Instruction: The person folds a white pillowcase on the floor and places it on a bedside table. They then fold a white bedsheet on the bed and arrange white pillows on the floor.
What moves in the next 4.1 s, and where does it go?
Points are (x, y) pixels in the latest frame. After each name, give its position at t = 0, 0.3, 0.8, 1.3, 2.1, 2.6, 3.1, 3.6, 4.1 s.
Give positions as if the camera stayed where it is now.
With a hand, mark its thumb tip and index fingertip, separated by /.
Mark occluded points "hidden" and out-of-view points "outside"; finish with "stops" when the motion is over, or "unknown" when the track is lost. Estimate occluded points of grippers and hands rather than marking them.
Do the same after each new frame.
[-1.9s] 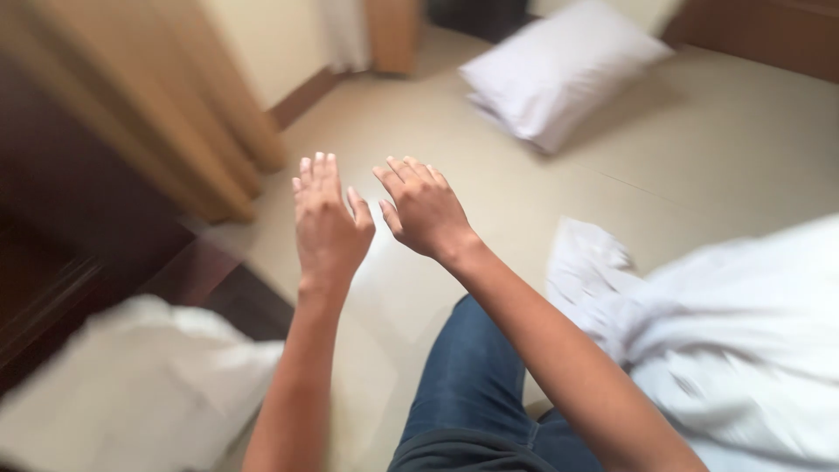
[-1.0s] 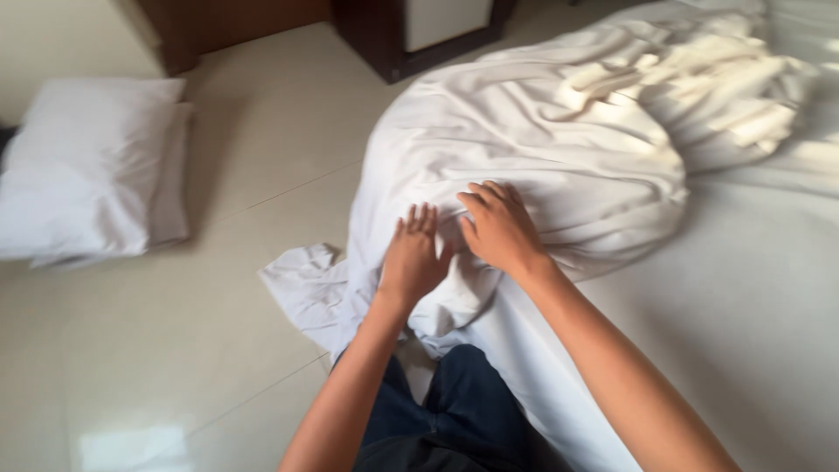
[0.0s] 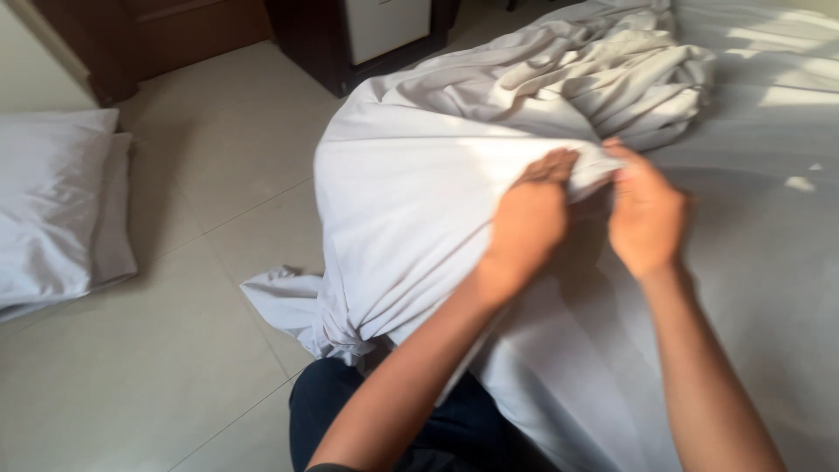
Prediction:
crumpled white bedsheet: (478, 164) (514, 184) (505, 201) (497, 186) (517, 212) (472, 203) (442, 203) (450, 214) (426, 222)
left hand: (557, 194)/(569, 151) (806, 241)/(806, 195) (630, 256)/(614, 211) (465, 236)/(452, 200) (603, 256)/(601, 225) (483, 262)/(462, 233) (385, 309)/(355, 291) (396, 315)/(375, 314) (341, 328)/(323, 299)
right hand: (623, 167)/(612, 147) outside (699, 241)/(675, 209) (457, 241)/(460, 203) (607, 257)/(599, 243) (537, 262)/(527, 237) (370, 351)/(373, 307) (392, 345)/(389, 317) (352, 346)/(347, 322)

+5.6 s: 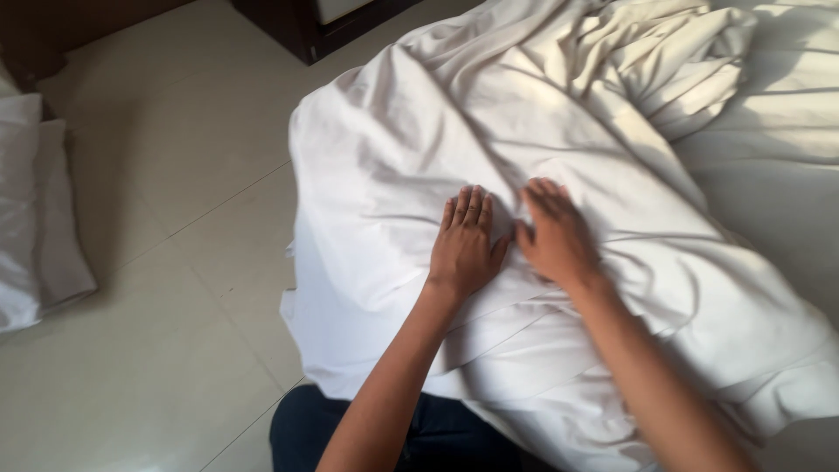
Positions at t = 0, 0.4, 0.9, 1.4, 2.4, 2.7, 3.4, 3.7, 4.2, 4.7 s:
crumpled white bedsheet: (537, 197) (530, 197) (535, 200) (536, 199) (513, 174) stops
left hand: (506, 237)/(482, 196) (497, 237)/(479, 192) (499, 292)/(476, 243) (496, 303)/(472, 257) (471, 293)/(463, 252) (441, 318)/(427, 271) unknown
right hand: (520, 222)/(527, 189) (511, 229)/(513, 199) (509, 282)/(502, 250) (509, 288)/(496, 265) (504, 294)/(486, 262) (491, 314)/(482, 275) unknown

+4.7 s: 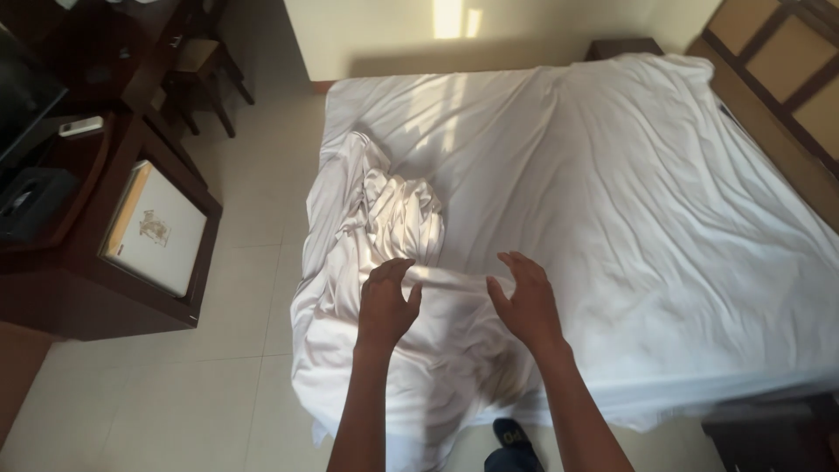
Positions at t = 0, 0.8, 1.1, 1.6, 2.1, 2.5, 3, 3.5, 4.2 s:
left hand: (419, 286)/(412, 261) (462, 327)/(448, 285) (440, 327)/(432, 287) (354, 346)/(360, 307) (338, 389)/(350, 354) (316, 401)/(331, 368) (248, 325)/(268, 300) (238, 324)/(259, 301) (248, 327)/(271, 310)
right hand: (490, 280)/(502, 254) (506, 331)/(535, 297) (470, 334)/(499, 303) (360, 362)/(392, 337) (347, 409)/(383, 387) (307, 430)/(347, 406) (232, 361)/(267, 346) (206, 355)/(239, 341) (227, 344)/(258, 332)

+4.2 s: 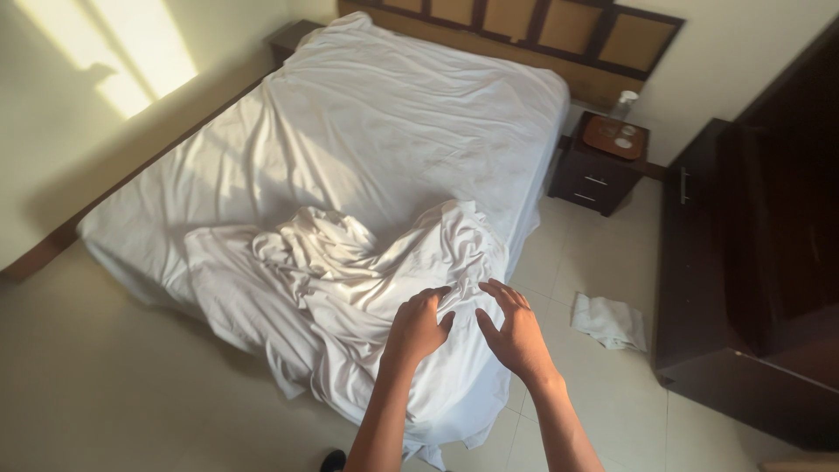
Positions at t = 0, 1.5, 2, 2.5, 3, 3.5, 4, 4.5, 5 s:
left hand: (451, 314)/(447, 290) (386, 342)/(396, 321) (339, 297)/(354, 280) (305, 293)/(323, 278) (304, 333)/(325, 320) (260, 324)/(292, 316) (187, 231)/(211, 222) (182, 196)/(203, 189) (198, 184)/(218, 176)
right hand: (478, 313)/(482, 284) (416, 356)/(435, 332) (353, 302)/(376, 283) (317, 305)/(339, 288) (327, 352)/(353, 335) (292, 342)/(318, 324) (213, 241)/(235, 224) (208, 207)/(226, 189) (225, 193)/(243, 178)

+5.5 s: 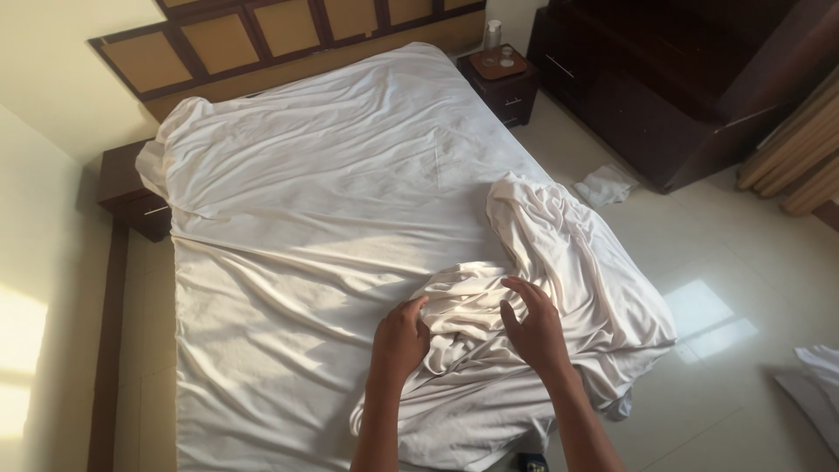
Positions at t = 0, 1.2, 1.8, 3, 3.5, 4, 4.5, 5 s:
crumpled white bedsheet: (511, 321) (511, 321) (511, 321) (494, 326) (479, 321) (410, 308) (404, 313) (452, 309)
left hand: (420, 322)/(425, 297) (377, 303)/(372, 280) (336, 331)/(340, 306) (409, 370)/(400, 352) (387, 369)/(388, 349) (296, 360)/(292, 340) (292, 374)/(282, 359) (382, 339)/(374, 324)
right hand: (503, 305)/(505, 282) (450, 277)/(449, 255) (403, 325)/(407, 302) (418, 365)/(410, 343) (402, 363)/(395, 351) (309, 347)/(301, 337) (307, 362)/(292, 350) (419, 333)/(415, 320)

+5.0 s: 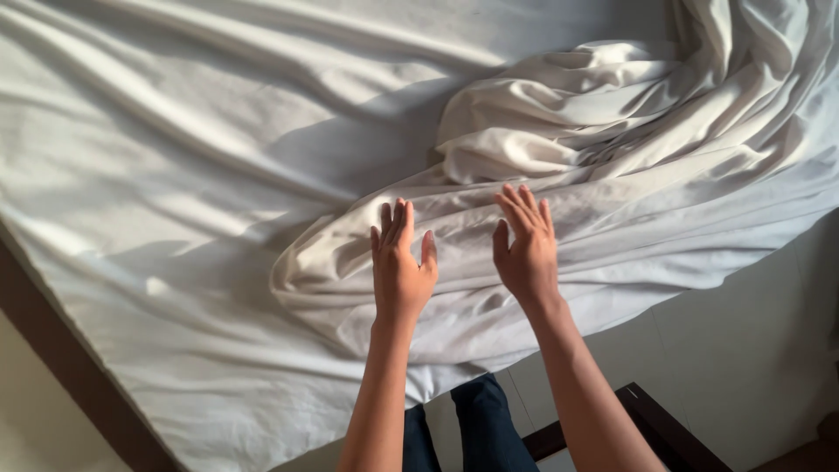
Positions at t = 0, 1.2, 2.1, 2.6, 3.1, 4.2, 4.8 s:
crumpled white bedsheet: (590, 184) (605, 142) (578, 191) (562, 256) (636, 255) outside (326, 344)
left hand: (428, 234)/(407, 200) (482, 145)/(480, 113) (401, 254)/(399, 236) (276, 334)/(285, 317) (379, 380)/(384, 358) (33, 438)/(65, 411) (139, 375)/(153, 342)
right hand: (505, 225)/(495, 196) (525, 159)/(532, 127) (441, 254)/(440, 210) (318, 333)/(295, 280) (412, 379)/(403, 340) (117, 426)/(99, 381) (185, 383)/(192, 341)

